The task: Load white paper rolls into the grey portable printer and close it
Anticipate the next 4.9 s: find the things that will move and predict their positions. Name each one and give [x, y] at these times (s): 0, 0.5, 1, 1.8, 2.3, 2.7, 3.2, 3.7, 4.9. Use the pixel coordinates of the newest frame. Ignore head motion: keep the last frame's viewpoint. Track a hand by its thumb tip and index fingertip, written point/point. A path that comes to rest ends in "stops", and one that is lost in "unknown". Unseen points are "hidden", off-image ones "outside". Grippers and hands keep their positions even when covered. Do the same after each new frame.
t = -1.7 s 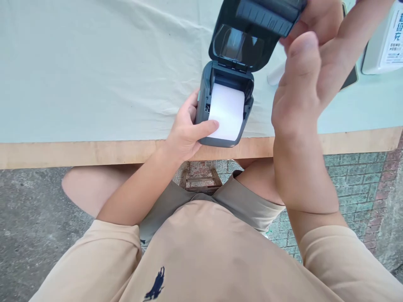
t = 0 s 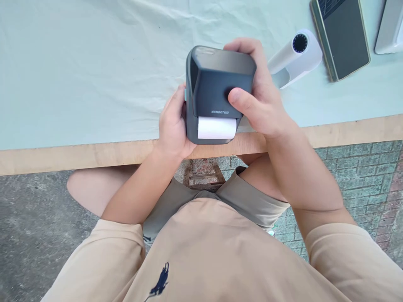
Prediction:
grey portable printer: [219, 94] [216, 87] [214, 77] [213, 76] [214, 76] [215, 76] [216, 76] [216, 76] [222, 86]
white paper roll with narrow core: [217, 128] [217, 99] [217, 86] [330, 26] [262, 70] stops
white paper roll with wide black core: [292, 55] [292, 55] [292, 55] [292, 55] [292, 55] [297, 51] [290, 47] hidden [222, 103]
left hand: [183, 78]/[205, 88] [179, 74]/[210, 73] [180, 73]/[210, 75] [180, 74]/[209, 76] [180, 74]/[209, 77] [180, 74]/[211, 74] [180, 74]/[211, 74] [181, 72]/[212, 73] [216, 113]/[212, 89]
right hand: [229, 98]/[223, 57] [247, 63]/[258, 45] [277, 51]/[253, 33] [310, 48]/[318, 6] [247, 88]/[251, 65] [284, 65]/[307, 42] [278, 62]/[293, 45] unknown

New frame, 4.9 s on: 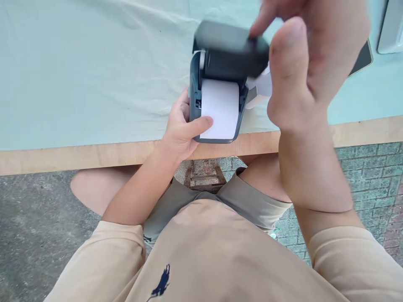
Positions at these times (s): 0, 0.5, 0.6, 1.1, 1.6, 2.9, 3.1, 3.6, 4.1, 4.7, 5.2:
grey portable printer: [221, 88] [214, 94] [214, 93] [217, 96] [223, 83] [218, 74] [216, 76] [217, 78] [213, 91] [213, 88] [217, 75]
white paper roll with narrow core: [258, 88] [258, 88] [258, 88] [258, 88] [258, 88] [258, 88] [258, 88] [261, 69] [222, 84] [220, 80] [214, 89]
white paper roll with wide black core: [220, 104] [214, 125] [215, 123] [217, 127] [225, 94] [310, 45] [301, 55] hidden hidden [302, 59] [302, 59]
left hand: [215, 114]/[211, 90] [197, 86]/[209, 85] [196, 83]/[211, 86] [185, 81]/[211, 82] [187, 78]/[212, 80] [182, 73]/[211, 75] [182, 75]/[210, 75] [182, 76]/[211, 79] [187, 77]/[212, 79] [188, 77]/[208, 84] [182, 75]/[209, 79]
right hand: [270, 35]/[246, 38] [225, 85]/[225, 87] [227, 83]/[226, 84] [217, 118]/[220, 89] [287, 69]/[264, 90] [285, 66]/[306, 39] [291, 70]/[319, 22] [261, 79]/[259, 61] [243, 88]/[210, 53] [234, 87]/[212, 62] [241, 104]/[229, 108]

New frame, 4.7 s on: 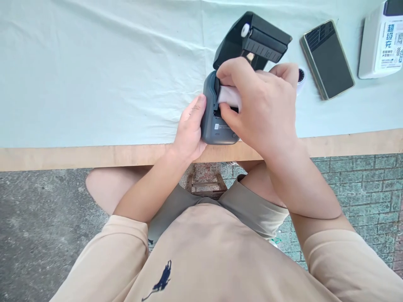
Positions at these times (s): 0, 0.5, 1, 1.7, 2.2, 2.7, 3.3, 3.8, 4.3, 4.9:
grey portable printer: [222, 101] [225, 91] [230, 95] [226, 108] [227, 108] [225, 96] [227, 102] [222, 94] stops
white paper roll with narrow core: [230, 96] [225, 103] [229, 114] [223, 132] [221, 133] [227, 106] [250, 88] [284, 63] [259, 86] [259, 86]
white paper roll with wide black core: [300, 77] [300, 77] [300, 77] [300, 77] [300, 77] [300, 77] [300, 77] [300, 77] [300, 77] [263, 78]
left hand: [201, 92]/[217, 98] [196, 90]/[218, 93] [224, 121]/[221, 100] [212, 103]/[216, 98] [196, 86]/[220, 94] [199, 90]/[217, 92] [208, 102]/[221, 95] [206, 99]/[216, 93] [206, 102]/[215, 94] [211, 104]/[215, 91]
right hand: [239, 101]/[221, 81] [245, 114]/[235, 117] [266, 88]/[281, 40] [225, 111]/[232, 78] [231, 131]/[232, 75] unknown

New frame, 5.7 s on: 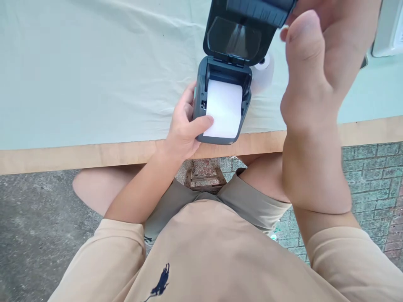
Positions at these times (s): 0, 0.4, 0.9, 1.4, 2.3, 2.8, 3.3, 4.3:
grey portable printer: [224, 87] [221, 98] [219, 96] [224, 84] [216, 79] [218, 80] [218, 80] [215, 101]
white paper roll with wide black core: [224, 104] [217, 128] [218, 125] [228, 95] [329, 22] [316, 32] [281, 67] [281, 67]
left hand: [215, 115]/[211, 81] [207, 98]/[210, 84] [186, 80]/[211, 81] [192, 80]/[213, 81] [192, 84]/[211, 80] [200, 88]/[207, 83] [202, 88]/[210, 79] [196, 84]/[208, 87]
right hand: [227, 84]/[226, 64] [223, 100]/[224, 66] [230, 103]/[224, 70] [271, 59]/[249, 87] [346, 19]/outside [292, 43]/[302, 46] [315, 52]/[324, 18] [308, 86]/[310, 74]

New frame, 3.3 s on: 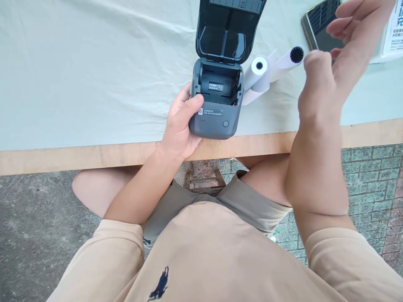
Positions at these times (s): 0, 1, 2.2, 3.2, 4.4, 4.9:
grey portable printer: [217, 84] [215, 104] [217, 103] [219, 94] [219, 85] [217, 86]
right hand: [309, 59]/[316, 28] [304, 91]/[305, 80] [301, 132]/[313, 124] [293, 132]/[304, 117] [259, 71]/[260, 48] [256, 71]/[251, 51]

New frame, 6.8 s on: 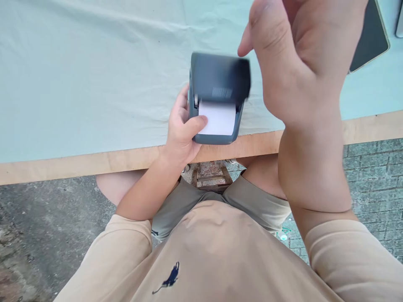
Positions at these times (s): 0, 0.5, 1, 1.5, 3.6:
grey portable printer: [217, 97] [216, 100] [216, 99] [213, 84] [211, 85]
white paper roll with narrow core: [217, 117] [216, 125] [214, 127] [219, 91] [258, 81]
left hand: [209, 115]/[202, 88] [200, 97]/[203, 86] [180, 84]/[206, 89] stops
right hand: outside/[227, 14] [214, 100]/[218, 69] [221, 124]/[216, 54] [259, 54]/[242, 93] unknown

